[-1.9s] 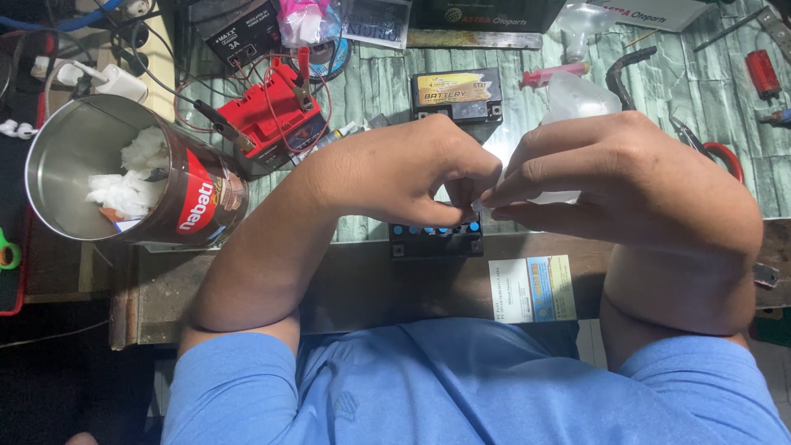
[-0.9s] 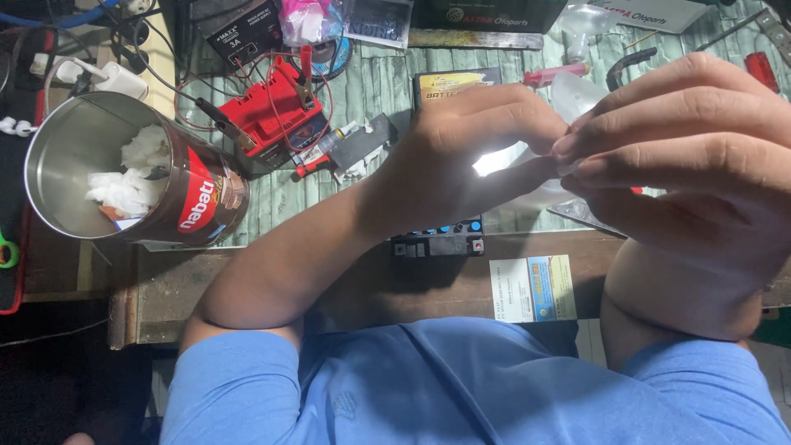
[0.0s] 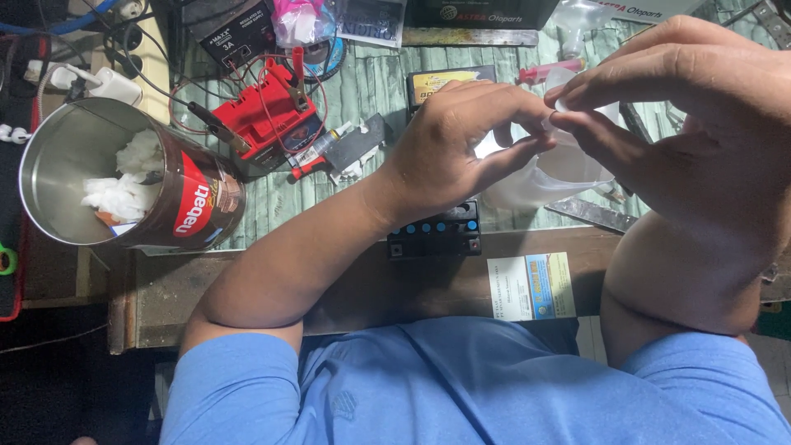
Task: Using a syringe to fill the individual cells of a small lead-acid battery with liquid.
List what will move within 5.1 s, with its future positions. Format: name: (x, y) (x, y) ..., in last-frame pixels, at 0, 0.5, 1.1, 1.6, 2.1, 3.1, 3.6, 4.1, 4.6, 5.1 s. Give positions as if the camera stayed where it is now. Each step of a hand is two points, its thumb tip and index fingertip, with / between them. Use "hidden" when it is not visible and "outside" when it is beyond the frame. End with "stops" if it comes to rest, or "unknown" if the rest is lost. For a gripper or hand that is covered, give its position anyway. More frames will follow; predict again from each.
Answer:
small clear syringe with white plunger: (551, 117) (549, 120) (550, 126) (551, 128) (552, 133) (505, 202) (494, 201) (485, 204) (482, 204) (478, 203)
left hand: (551, 147)/(549, 133) (552, 147)/(550, 135) (552, 147)/(545, 142) (553, 150)/(545, 142) (552, 148)/(545, 142) (483, 206)/(477, 211) (470, 211)/(471, 212) (467, 211)/(464, 217) (467, 213)/(457, 214) (471, 217)/(463, 211)
right hand: (539, 118)/(569, 94) (543, 118)/(577, 93) (542, 113)/(583, 98) (547, 119)/(586, 101) (555, 128)/(585, 122) (539, 205)/(544, 182) (528, 195)/(514, 192) (512, 203)/(506, 202) (510, 206)/(508, 206) (503, 213)/(500, 202)

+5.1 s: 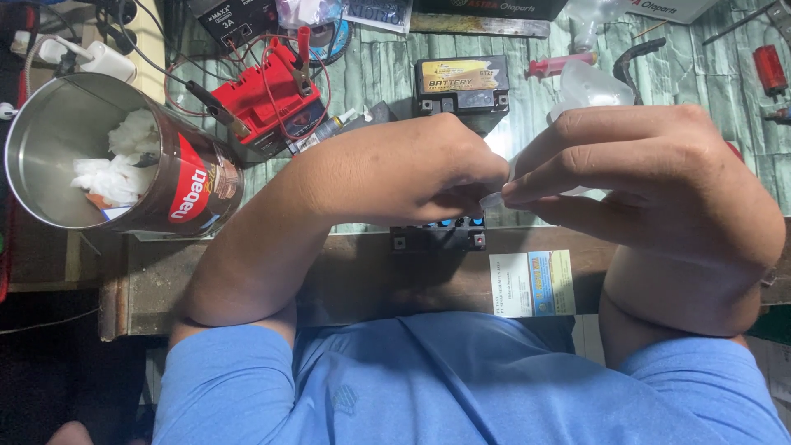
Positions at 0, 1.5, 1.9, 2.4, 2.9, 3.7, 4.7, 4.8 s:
small clear syringe with white plunger: (491, 200) (568, 188) (577, 133) (568, 114) (563, 116) (567, 122) (571, 126) (572, 127)
left hand: (481, 214)/(474, 207) (557, 181)/(572, 172) (574, 148)/(583, 121) (568, 139)/(572, 113) (572, 139)/(557, 125) (574, 148)/(569, 128) (576, 149)/(562, 139) (574, 150)/(560, 140)
right hand: (519, 212)/(516, 200) (592, 233)/(589, 193) (585, 143)/(594, 133) (556, 124)/(587, 97) (556, 117)/(594, 94) (556, 118)/(615, 100) (581, 101)/(642, 101) (587, 103)/(635, 111)

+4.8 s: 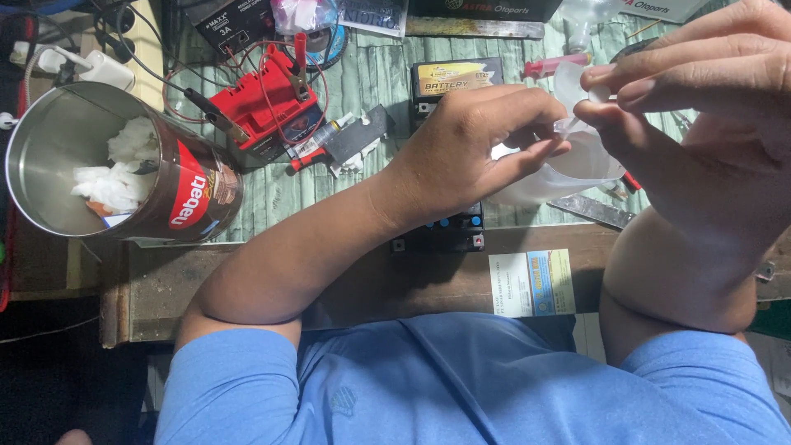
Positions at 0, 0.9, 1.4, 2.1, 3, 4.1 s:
small clear syringe with white plunger: (565, 124) (551, 161) (537, 204) (491, 203) (497, 201) (479, 201)
left hand: (568, 147)/(554, 137) (563, 156)/(579, 129) (516, 210)/(508, 204) (471, 208)/(475, 211) (482, 209)/(479, 209) (484, 208)/(458, 197)
right hand: (579, 99)/(627, 107) (576, 180)/(627, 142) (598, 191)/(683, 135) (531, 211)/(504, 200) (511, 200)/(515, 193) (480, 224)/(493, 186)

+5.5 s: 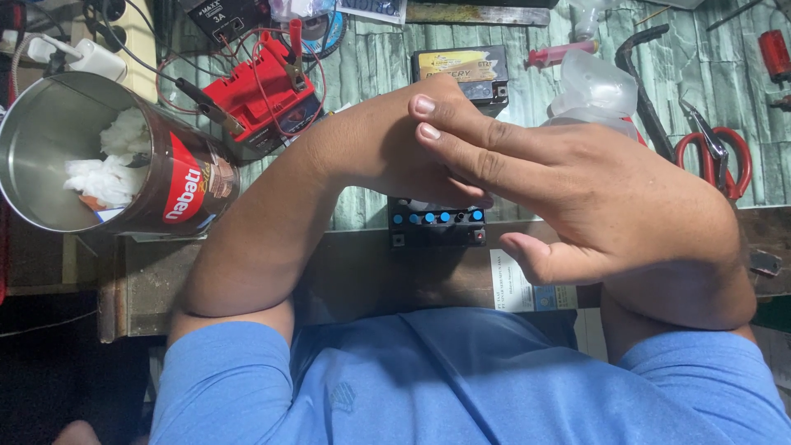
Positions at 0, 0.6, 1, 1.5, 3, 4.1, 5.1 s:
small clear syringe with white plunger: hidden (499, 185) (501, 195) (493, 205) (561, 208) (620, 146) (605, 162)
left hand: (489, 192)/(444, 175) (484, 202)/(477, 193) (484, 205)/(482, 200) (464, 209)/(482, 208) (550, 209)/(552, 197) (606, 132)/(640, 112) (617, 172)/(619, 140)
right hand: (496, 242)/(425, 139) (520, 181)/(520, 20) (588, 230)/(653, 84) (495, 214)/(529, 197) (563, 215)/(597, 201) (622, 174)/(611, 133) (599, 187)/(587, 157)

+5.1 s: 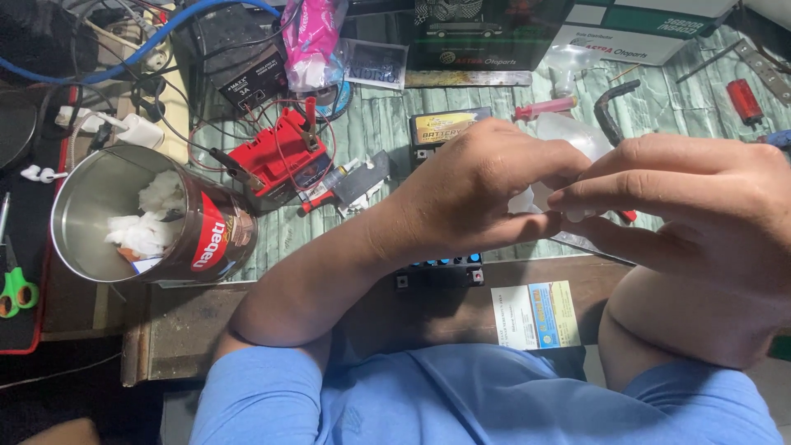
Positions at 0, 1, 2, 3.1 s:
small clear syringe with white plunger: (571, 211) (573, 215) (575, 173) (574, 180)
left hand: (582, 220)/(579, 194) (570, 222)/(577, 191) (578, 189)/(576, 170) (575, 196)/(570, 180)
right hand: (569, 232)/(556, 208) (570, 226)/(556, 203) (581, 183)/(580, 157) (572, 192)/(581, 164)

